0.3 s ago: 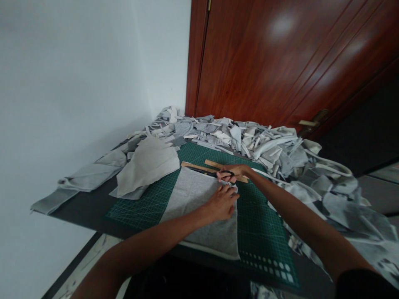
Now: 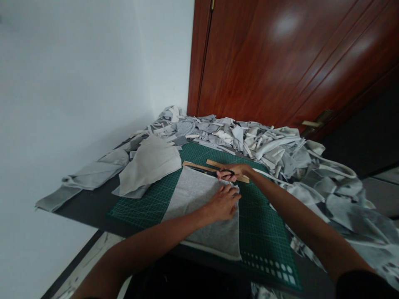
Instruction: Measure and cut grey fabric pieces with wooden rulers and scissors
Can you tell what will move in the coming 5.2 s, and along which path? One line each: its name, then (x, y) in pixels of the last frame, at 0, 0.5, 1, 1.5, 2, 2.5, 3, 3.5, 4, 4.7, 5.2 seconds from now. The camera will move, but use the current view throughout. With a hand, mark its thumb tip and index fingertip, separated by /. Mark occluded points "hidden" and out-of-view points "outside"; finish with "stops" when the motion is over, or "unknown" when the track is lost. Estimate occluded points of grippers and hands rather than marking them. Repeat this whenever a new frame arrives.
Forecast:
black-handled scissors: (216, 174) (211, 172) (211, 173) (212, 173) (211, 171) (218, 163) (283, 178) (287, 182) (293, 195) stops
thin grey fabric strip: hidden hidden hidden hidden (195, 166) (195, 166) (195, 166) (231, 174) (230, 176) (254, 189) outside
left hand: (235, 206)/(241, 198) (235, 206)/(241, 198) (235, 207)/(240, 198) (235, 207)/(240, 198) (235, 207)/(240, 198) (235, 206)/(240, 198) (231, 201)/(242, 194) (213, 177)/(219, 169) (210, 176)/(215, 174) (232, 181)/(231, 184) (224, 180)/(234, 181)
right hand: (215, 174)/(219, 180) (210, 174)/(217, 178) (211, 175)/(219, 178) (212, 177)/(224, 176) (213, 179)/(222, 177) (218, 172)/(227, 170) (284, 190)/(288, 188) (270, 189)/(270, 187) (229, 179)/(228, 179) (225, 183)/(221, 182) (327, 178)/(317, 173)

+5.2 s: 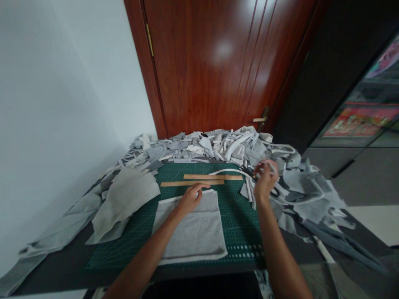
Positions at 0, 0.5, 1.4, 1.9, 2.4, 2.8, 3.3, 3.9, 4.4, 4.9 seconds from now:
wooden ruler: (193, 183) (193, 183) (193, 183) (193, 184) (198, 178) (188, 201) (184, 220) (183, 221) (184, 218) (183, 216)
square grey fabric piece: (190, 223) (190, 223) (190, 223) (184, 229) (180, 233) stops
thin grey fabric strip: (268, 167) (268, 121) hidden hidden hidden hidden hidden hidden hidden hidden
left hand: (201, 191)/(210, 188) (202, 198)/(210, 203) (195, 189)/(201, 194) (203, 208)/(207, 215) (194, 244)/(201, 230) (196, 248)/(205, 231) (195, 248)/(202, 233) (196, 248)/(202, 233) (191, 242)/(197, 230) (192, 240)/(199, 227)
right hand: (266, 163)/(262, 161) (259, 156)/(279, 132) (204, 193)/(203, 189) (215, 184)/(214, 181) (217, 183)/(215, 180) (224, 203)/(211, 199) (216, 220)/(208, 216) (200, 222)/(197, 217) (199, 217)/(198, 213) (191, 216)/(188, 213)

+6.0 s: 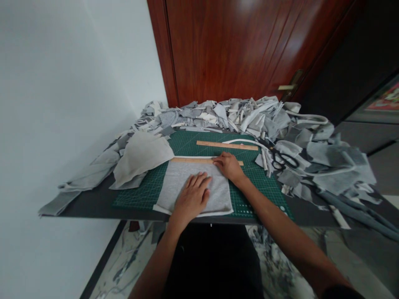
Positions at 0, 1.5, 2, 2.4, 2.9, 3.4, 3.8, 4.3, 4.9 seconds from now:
wooden ruler: (207, 161) (210, 153) stops
wooden ruler: (227, 145) (227, 145) (227, 145) (226, 145) (227, 144) (204, 178) (202, 188) (203, 194) (203, 208)
square grey fabric piece: (196, 184) (204, 177) stops
left hand: (208, 191)/(212, 180) (218, 187)/(220, 174) (217, 187)/(219, 175) (215, 186)/(219, 175) (200, 190)/(212, 187) (193, 141)/(198, 139) (198, 154)/(203, 152) (204, 153)/(204, 153) (204, 153)/(203, 154)
right hand: (215, 163)/(212, 161) (214, 154)/(213, 154) (213, 154)/(213, 153) (231, 145)/(228, 143) (235, 144)/(232, 146) (217, 174)/(211, 176) (210, 186)/(205, 185) (199, 192)/(194, 192) (200, 203)/(193, 205)

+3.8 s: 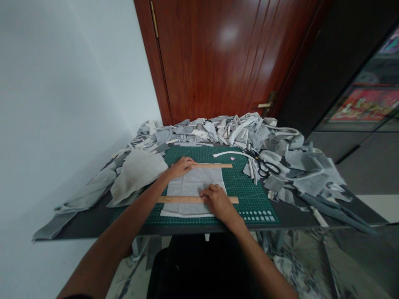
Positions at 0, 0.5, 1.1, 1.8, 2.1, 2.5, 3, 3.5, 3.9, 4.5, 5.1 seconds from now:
wooden ruler: (196, 199) (197, 205) (197, 218) (198, 220) (198, 221) (198, 220) (197, 221) (196, 219) (195, 219) (199, 220) (202, 219)
right hand: (204, 198)/(199, 197) (194, 204)/(190, 204) (195, 214)/(189, 216) (196, 217)/(189, 218) (195, 219)/(190, 219) (190, 225)/(191, 218) (189, 225)/(191, 217) (189, 224)/(191, 219) (190, 222)/(191, 219) (199, 214)/(195, 212) (221, 194)/(217, 182)

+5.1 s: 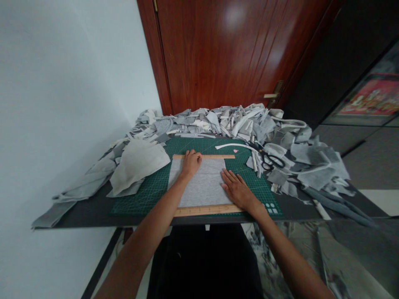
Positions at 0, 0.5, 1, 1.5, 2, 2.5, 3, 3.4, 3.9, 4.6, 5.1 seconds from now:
right hand: (223, 186)/(219, 174) (216, 176)/(212, 166) (214, 157)/(212, 157) (216, 157)/(214, 155) (215, 160)/(214, 158) (216, 160)/(213, 158) (216, 163)/(214, 161) (216, 162)/(214, 160) (221, 153)/(220, 152) (235, 151)/(233, 150) (236, 151)/(235, 151)

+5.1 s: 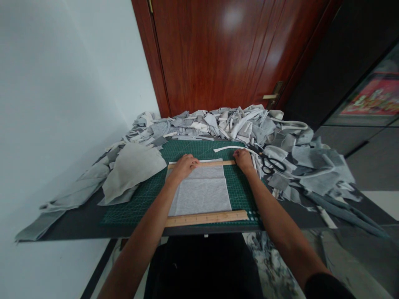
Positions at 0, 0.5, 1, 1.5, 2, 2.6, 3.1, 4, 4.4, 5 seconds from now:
wooden ruler: (200, 218) (200, 218) (200, 218) (200, 218) (200, 218) (200, 218) (198, 218) (198, 216) (197, 210) (196, 209)
pink tailor's chalk: (235, 154) (229, 151) (218, 156) (217, 157) (219, 155) (218, 157) (217, 158) (217, 158) (218, 158) (230, 156)
left hand: (196, 166)/(199, 165) (193, 165)/(200, 164) (192, 165)/(199, 164) (192, 165)/(198, 164) (195, 165)/(196, 167) (195, 173)/(199, 167) (179, 229)/(188, 218) (169, 220)/(183, 216) (174, 210)/(183, 210) (170, 207)/(177, 205)
right hand: (235, 154)/(234, 154) (229, 152)/(227, 153) (217, 157)/(214, 159) (216, 158)/(216, 159) (217, 156)/(218, 158) (215, 158)/(217, 160) (213, 160)/(214, 162) (213, 161)/(214, 163) (214, 161)/(214, 162) (231, 158)/(229, 157)

